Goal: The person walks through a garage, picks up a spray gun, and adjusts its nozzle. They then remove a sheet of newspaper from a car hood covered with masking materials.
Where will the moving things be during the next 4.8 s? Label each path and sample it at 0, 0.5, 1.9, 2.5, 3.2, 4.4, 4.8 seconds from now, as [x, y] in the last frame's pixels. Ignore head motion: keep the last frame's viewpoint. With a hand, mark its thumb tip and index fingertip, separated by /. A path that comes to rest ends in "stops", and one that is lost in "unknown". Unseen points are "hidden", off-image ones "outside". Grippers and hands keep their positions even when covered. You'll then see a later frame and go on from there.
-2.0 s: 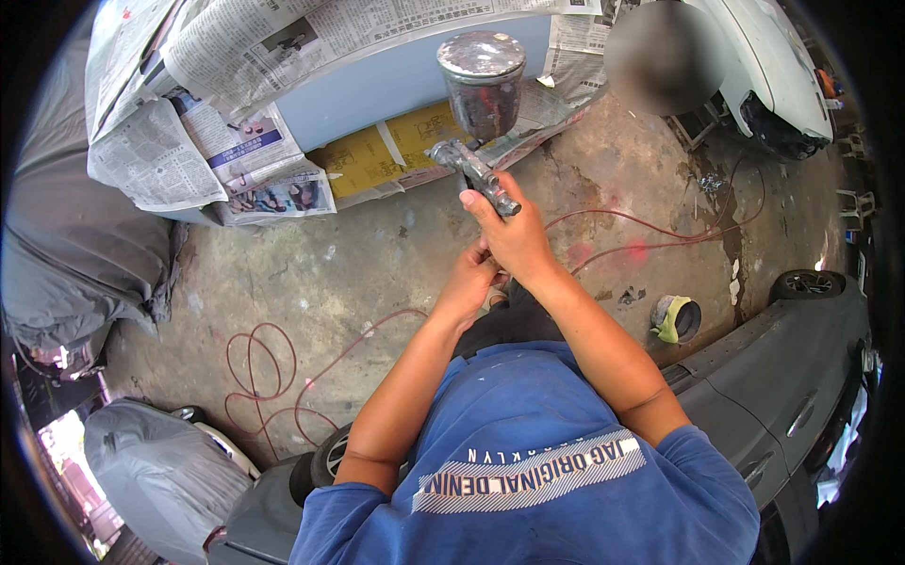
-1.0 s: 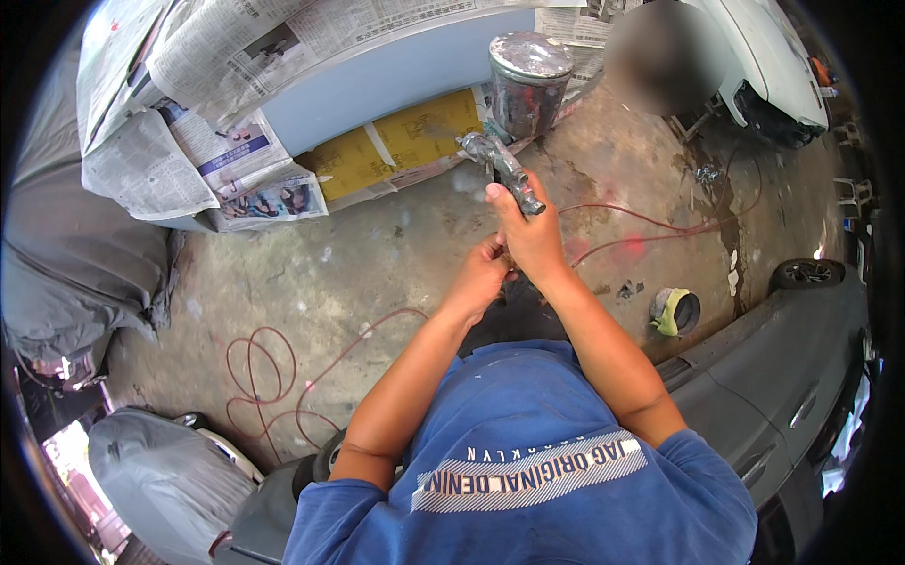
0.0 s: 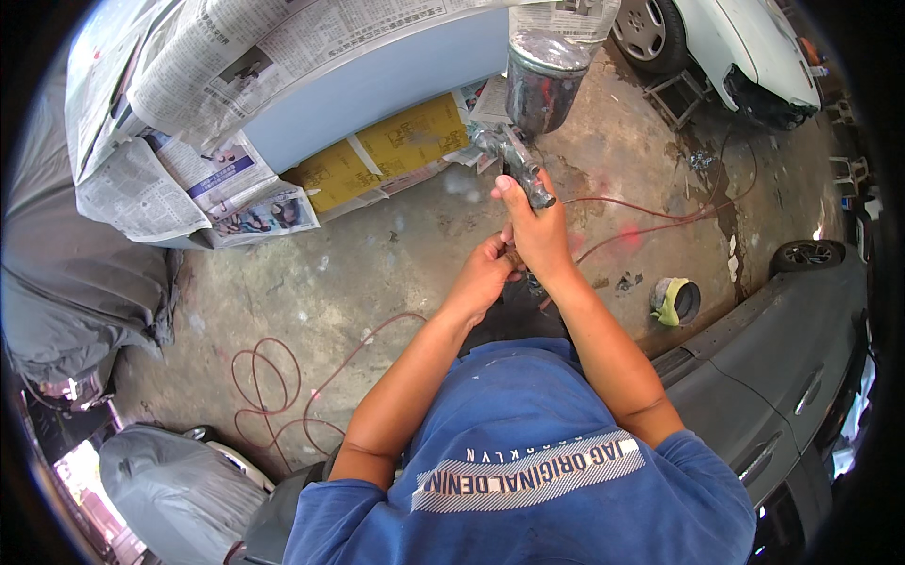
metal spray gun with paint cup: [526, 134] [503, 127] [461, 141] [520, 134] [528, 133] [504, 144] [464, 150]
left hand: [523, 251]/[531, 237] [518, 245]/[524, 234] [503, 253]/[505, 241] [524, 247]/[531, 234] [523, 242]/[529, 234] [511, 248]/[516, 235] [497, 253]/[500, 242]
right hand: [501, 179]/[506, 174] [489, 172]/[493, 174] [454, 193]/[462, 182] [498, 180]/[504, 171] [505, 175]/[510, 169] [482, 189]/[492, 180] [452, 199]/[464, 188]

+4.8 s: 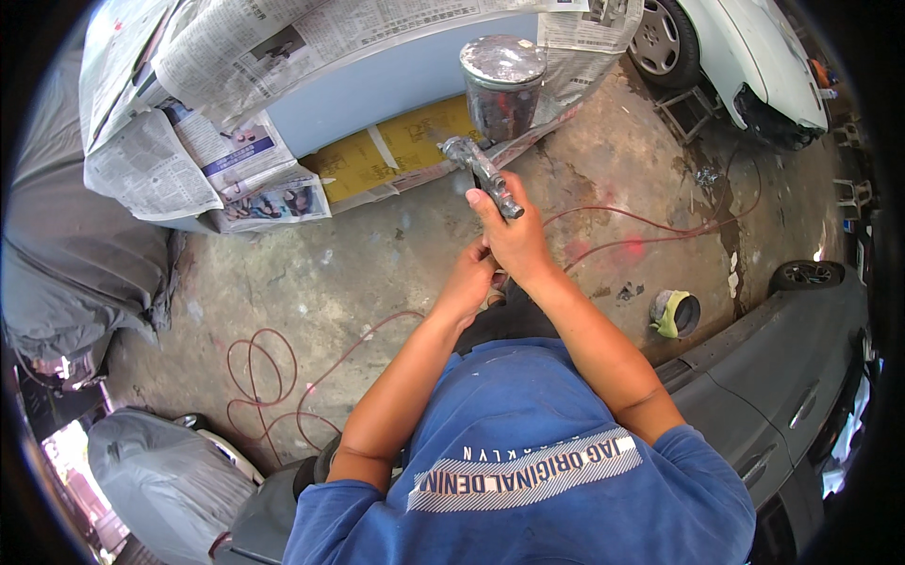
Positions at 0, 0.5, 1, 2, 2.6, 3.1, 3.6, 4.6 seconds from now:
metal spray gun with paint cup: [486, 147] [489, 148] [617, 171] [801, 177] [823, 193] [821, 117] [814, 120] [824, 131]
red air hose: [407, 311] [407, 310] [532, 256] [584, 226] [608, 203] [683, 149] [696, 159] [784, 81]
left hand: [510, 251]/[513, 241] [507, 257]/[515, 250] [532, 288]/[537, 278] [584, 278]/[569, 285] [626, 222]/[622, 233] [611, 153]/[604, 160] [646, 126]/[640, 131] [703, 108]/[692, 110]
right hand: [473, 193]/[484, 184] [474, 199]/[484, 187] [592, 209]/[591, 189] [792, 189]/[784, 186] [814, 192]/[806, 184] [807, 113]/[801, 107] [805, 117]/[805, 115] [817, 127]/[809, 124]

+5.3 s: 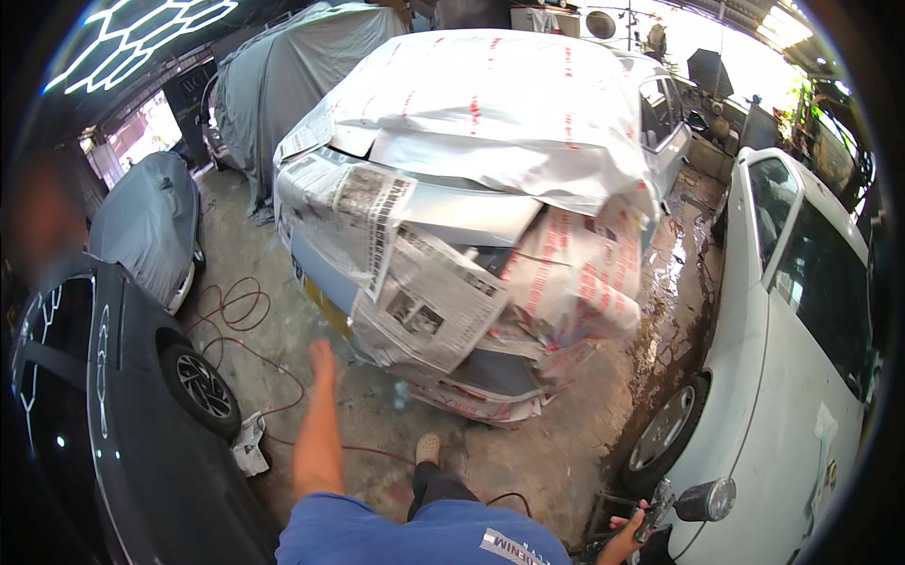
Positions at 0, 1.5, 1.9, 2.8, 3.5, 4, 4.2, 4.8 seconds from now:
metal spray gun with paint cup: [674, 506] [474, 505] [379, 466] [424, 502] [505, 527] [500, 468] [489, 448] [487, 443]
red air hose: [346, 448] [257, 399] [252, 375] [406, 531] [405, 437] [424, 434] [423, 434] [431, 442]
folded newspaper with red headline: hidden [253, 222] [298, 449] [338, 471] [512, 446] [487, 360] [481, 356] [509, 360]
left hand: [319, 339]/[319, 342] [222, 220]/[226, 211] [264, 461]/[276, 470] [353, 448]/[363, 453] [452, 422]/[462, 421] [512, 349]/[521, 347] [507, 341]/[514, 339] [543, 324]/[563, 312]
right hand: [640, 511]/[640, 504] [433, 491]/[458, 490] [339, 468]/[371, 467] [384, 497]/[419, 502] [474, 520]/[479, 519] [466, 470]/[486, 468] [460, 449]/[477, 448] [458, 441]/[473, 440]

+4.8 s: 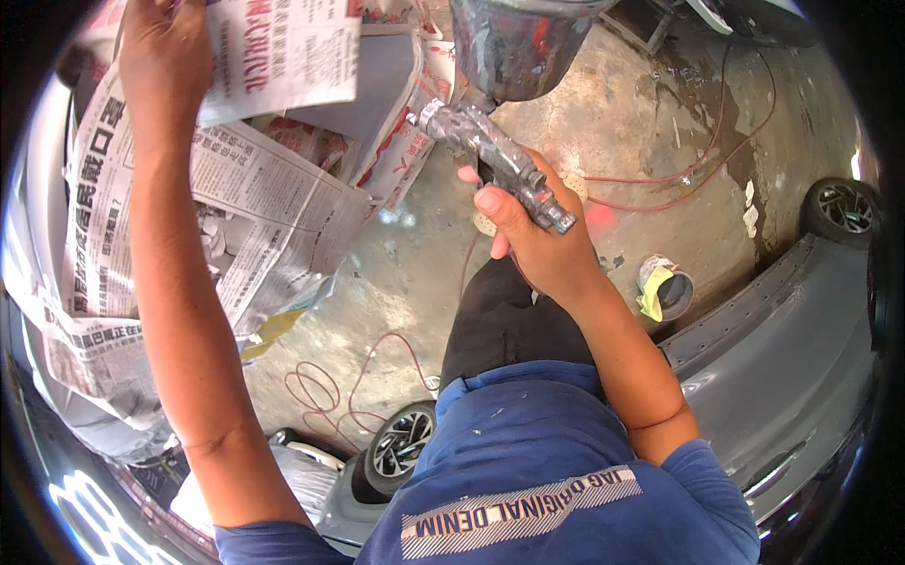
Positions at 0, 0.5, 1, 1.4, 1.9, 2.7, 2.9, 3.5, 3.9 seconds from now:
metal spray gun with paint cup: [492, 120] [515, 136] [538, 135] [445, 107] [362, 115] [349, 120] [352, 122] [371, 114] [363, 124]
red air hose: [467, 261] [456, 327] [466, 342] [446, 355] [383, 342] [375, 336] stops
folded newspaper with red headline: [280, 54] outside outside [272, 13] [255, 65] stops
right hand: [475, 196]/[476, 153] [510, 221]/[515, 176] [533, 215]/[531, 172] [443, 199]/[451, 158] [346, 184]/[382, 162] [334, 188]/[373, 167] [335, 190]/[373, 169] [354, 187]/[387, 164] [350, 197]/[383, 169]

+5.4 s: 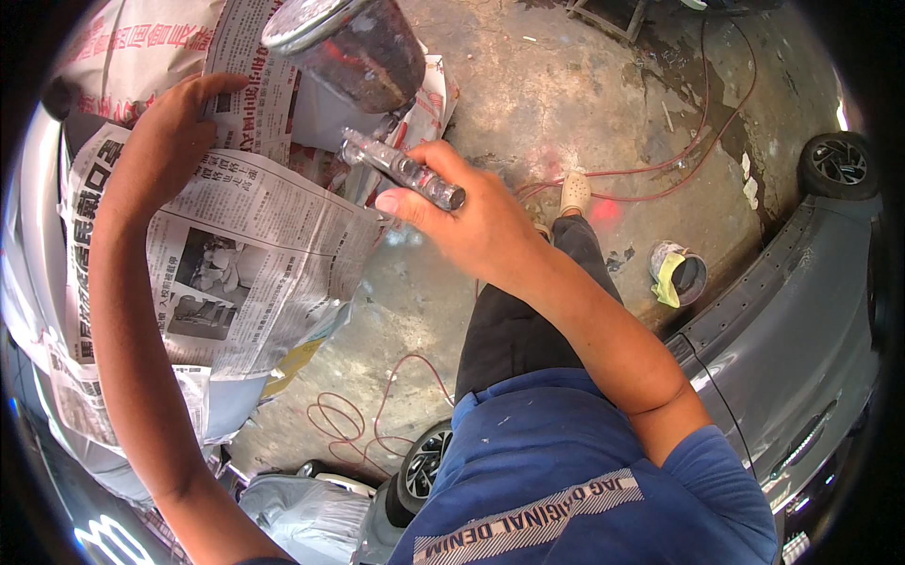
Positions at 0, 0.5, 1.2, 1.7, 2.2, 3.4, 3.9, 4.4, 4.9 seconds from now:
metal spray gun with paint cup: [387, 130] [393, 111] [391, 131] [377, 140] [382, 136] [731, 184] [380, 386] [326, 479] [309, 477]
red air hose: [414, 355] [413, 353] [414, 360] [413, 359] [412, 359] [440, 427] [448, 486] [362, 502] [347, 497]
folded newspaper with red headline: [254, 88] [256, 84] [253, 90] [250, 92] [253, 93] [535, 406] [406, 453] [421, 462] [355, 500]
left hand: [198, 131]/[237, 79] [195, 133]/[236, 80] [194, 134]/[235, 82] [194, 132]/[233, 82] [195, 133]/[234, 81] [470, 455]/[457, 446] [441, 461]/[426, 456] [420, 466]/[422, 459] [363, 504]/[358, 504]
right hand: [384, 206]/[409, 174] [384, 187]/[415, 165] [388, 210]/[417, 179] [375, 222]/[404, 188] [380, 215]/[405, 180] [685, 250]/[676, 198] [451, 391]/[403, 393] [356, 484]/[334, 481] [331, 485]/[315, 477]

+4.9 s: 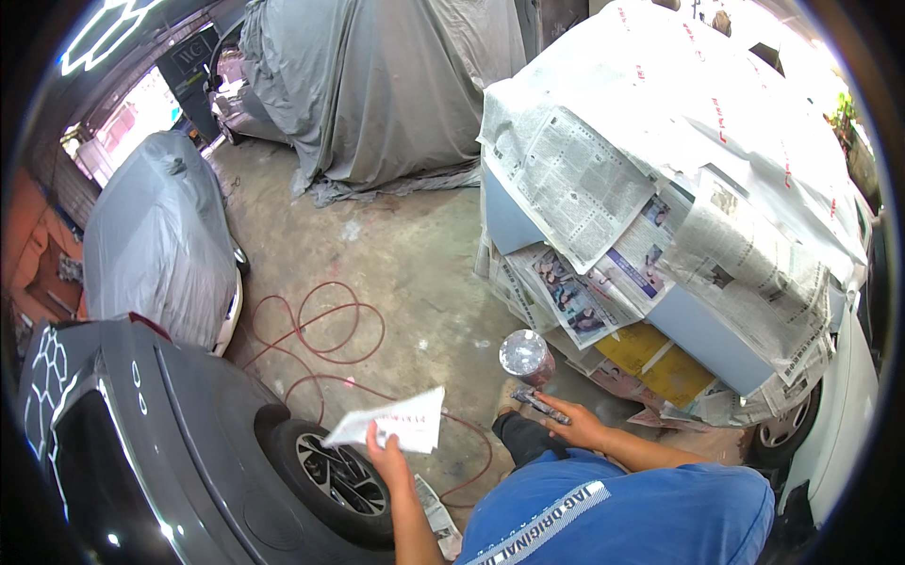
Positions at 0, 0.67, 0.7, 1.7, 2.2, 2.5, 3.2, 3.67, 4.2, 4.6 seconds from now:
metal spray gun with paint cup: [533, 386] [515, 300] [517, 299] [464, 274] [506, 296] [501, 299] [480, 307] [517, 308] [522, 293] [525, 288]
red air hose: [481, 438] [436, 283] [439, 280] [606, 462] [586, 460] [569, 448] [551, 431] [508, 371] [491, 351] [498, 351]
folded newspaper with red headline: [392, 422] [585, 95] [589, 94] hidden hidden hidden hidden hidden hidden hidden
left hand: [394, 439]/[374, 423] [564, 92]/[563, 69] [565, 91]/[561, 70] [447, 370]/[442, 369] [483, 406]/[481, 405] [487, 403]/[486, 402] [481, 393]/[482, 394] [489, 390]/[494, 393] [497, 380]/[503, 381] [493, 376]/[498, 375]
right hand: [543, 425]/[537, 396] [519, 339]/[519, 310] [520, 338]/[522, 309] [451, 308]/[464, 280] [482, 331]/[489, 315] [481, 337]/[490, 321] [462, 333]/[474, 321] [491, 326]/[508, 318] [498, 309]/[517, 303] [505, 303]/[521, 297]

